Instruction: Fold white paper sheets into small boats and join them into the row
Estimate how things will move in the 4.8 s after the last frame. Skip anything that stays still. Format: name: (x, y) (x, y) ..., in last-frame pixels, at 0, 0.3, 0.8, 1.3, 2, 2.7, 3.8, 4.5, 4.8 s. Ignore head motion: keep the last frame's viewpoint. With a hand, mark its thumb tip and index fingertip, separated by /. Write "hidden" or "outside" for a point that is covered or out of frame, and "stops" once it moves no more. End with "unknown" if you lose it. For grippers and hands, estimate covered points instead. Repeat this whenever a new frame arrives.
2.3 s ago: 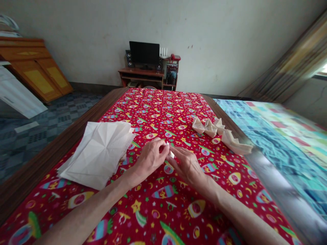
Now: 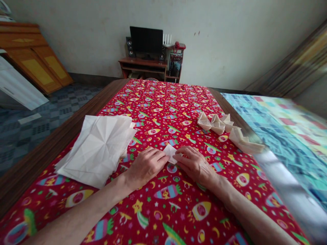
folded white paper boat: (170, 153) (170, 151) (169, 151) (169, 151) (172, 151) (170, 152) (168, 151) (176, 144) (178, 150)
left hand: (166, 162)/(170, 160) (166, 158)/(166, 160) (163, 153)/(160, 156) (162, 152)/(163, 145) (161, 164)/(174, 154) (152, 164)/(165, 156) (169, 156)/(171, 140) (173, 146)/(178, 146) (171, 148)/(180, 143)
right hand: (178, 163)/(173, 159) (177, 157)/(175, 159) (177, 152)/(179, 157) (176, 152)/(180, 156) (179, 151)/(184, 154) (181, 154)/(181, 151) (172, 155)/(171, 157) (179, 148)/(179, 146) (182, 149)/(182, 151)

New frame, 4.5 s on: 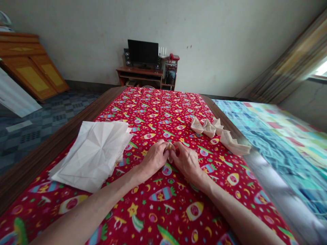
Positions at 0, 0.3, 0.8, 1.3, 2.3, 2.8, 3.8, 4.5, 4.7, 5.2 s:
folded white paper boat: (170, 148) (172, 153) (171, 156) (173, 158) (173, 159) (169, 158) (168, 154) (169, 159) stops
left hand: (167, 150)/(173, 150) (166, 151)/(174, 146) (164, 154)/(170, 149) (171, 159)/(170, 161) (170, 157)/(175, 155) (165, 152)/(172, 151) (165, 153)/(171, 153) (171, 158)/(175, 159) (166, 152)/(173, 151) (167, 156)/(179, 147)
right hand: (173, 151)/(173, 150) (177, 152)/(177, 154) (176, 154)/(172, 153) (178, 158)/(175, 156) (178, 157)/(177, 159) (177, 154)/(174, 153) (177, 159)/(174, 152) (179, 162)/(171, 159) (180, 156)/(174, 152) (175, 155)/(175, 162)

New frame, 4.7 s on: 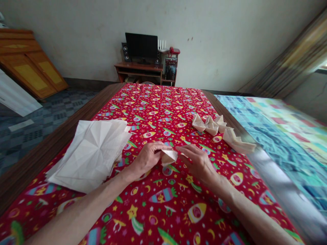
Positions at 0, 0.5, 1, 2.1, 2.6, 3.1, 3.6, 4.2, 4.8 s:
folded white paper boat: (169, 157) (171, 158) (171, 157) (171, 160) (170, 160) (170, 166) (170, 160) stops
left hand: (167, 152)/(174, 151) (168, 156)/(180, 147) (168, 156)/(178, 141) (173, 151)/(172, 155) (172, 150)/(172, 155) (174, 155)/(173, 160) (170, 148)/(172, 150) (163, 167)/(173, 160) (165, 163)/(167, 165)
right hand: (181, 156)/(175, 151) (176, 155)/(176, 162) (172, 158)/(173, 166) (174, 160)/(183, 170) (173, 161)/(182, 171) (175, 161)/(182, 171) (173, 157)/(181, 170) (177, 161)/(175, 163) (176, 163)/(171, 162)

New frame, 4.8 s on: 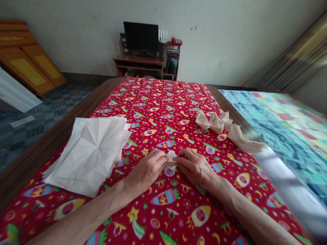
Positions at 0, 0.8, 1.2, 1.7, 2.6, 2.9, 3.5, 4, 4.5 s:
folded white paper boat: (171, 159) (171, 160) (171, 160) (171, 159) (173, 154) (168, 152) (166, 155) stops
left hand: (167, 163)/(168, 165) (168, 156)/(162, 159) (169, 156)/(162, 158) (170, 158)/(163, 157) (169, 158)/(167, 155) (162, 156)/(162, 158) (162, 158)/(161, 159) (164, 154)/(158, 155) (164, 155)/(158, 155)
right hand: (178, 164)/(174, 162) (178, 157)/(180, 161) (178, 157)/(179, 161) (175, 159)/(179, 159) (172, 160)/(176, 166) (175, 159)/(176, 162) (173, 159)/(172, 163) (171, 155)/(175, 159) (171, 156)/(176, 159)

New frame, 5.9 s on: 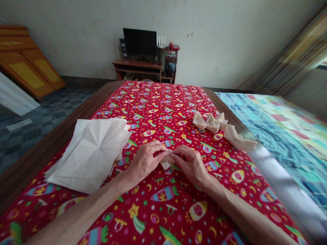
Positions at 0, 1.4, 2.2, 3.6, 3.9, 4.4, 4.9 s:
folded white paper boat: (167, 160) (171, 146) (175, 152) (168, 152) (172, 144) (169, 153) (171, 159)
left hand: (169, 152)/(169, 155) (161, 153)/(165, 144) (175, 172)/(178, 154) (154, 157)/(157, 146) (159, 152)/(159, 143) (168, 149)/(168, 155) (166, 152)/(171, 153)
right hand: (172, 155)/(170, 157) (184, 148)/(184, 150) (183, 150)/(184, 152) (179, 156)/(178, 149) (180, 154)/(180, 156) (174, 159)/(176, 161) (177, 155)/(180, 161)

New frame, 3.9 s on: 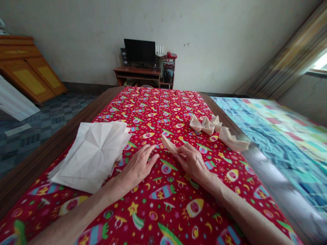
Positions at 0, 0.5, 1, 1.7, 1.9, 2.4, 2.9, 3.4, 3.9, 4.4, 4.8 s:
folded white paper boat: (170, 145) (167, 153) (169, 159) (170, 162) (169, 157) (167, 158) (171, 158) (205, 115) (200, 118) stops
left hand: (158, 153)/(158, 145) (166, 150)/(167, 155) (165, 152)/(169, 154) (166, 155)/(171, 145) (169, 152)/(173, 149) (165, 153)/(169, 154) (168, 151)/(170, 143) (164, 154)/(169, 143) (163, 153)/(171, 148) (184, 144)/(191, 137) (203, 132)/(202, 129)
right hand: (177, 155)/(178, 156) (172, 159)/(173, 160) (175, 155)/(177, 161) (175, 156)/(178, 162) (176, 154)/(176, 153) (173, 155)/(172, 155) (173, 156)/(169, 156) (208, 115)/(206, 117) (205, 118)/(204, 120) stops

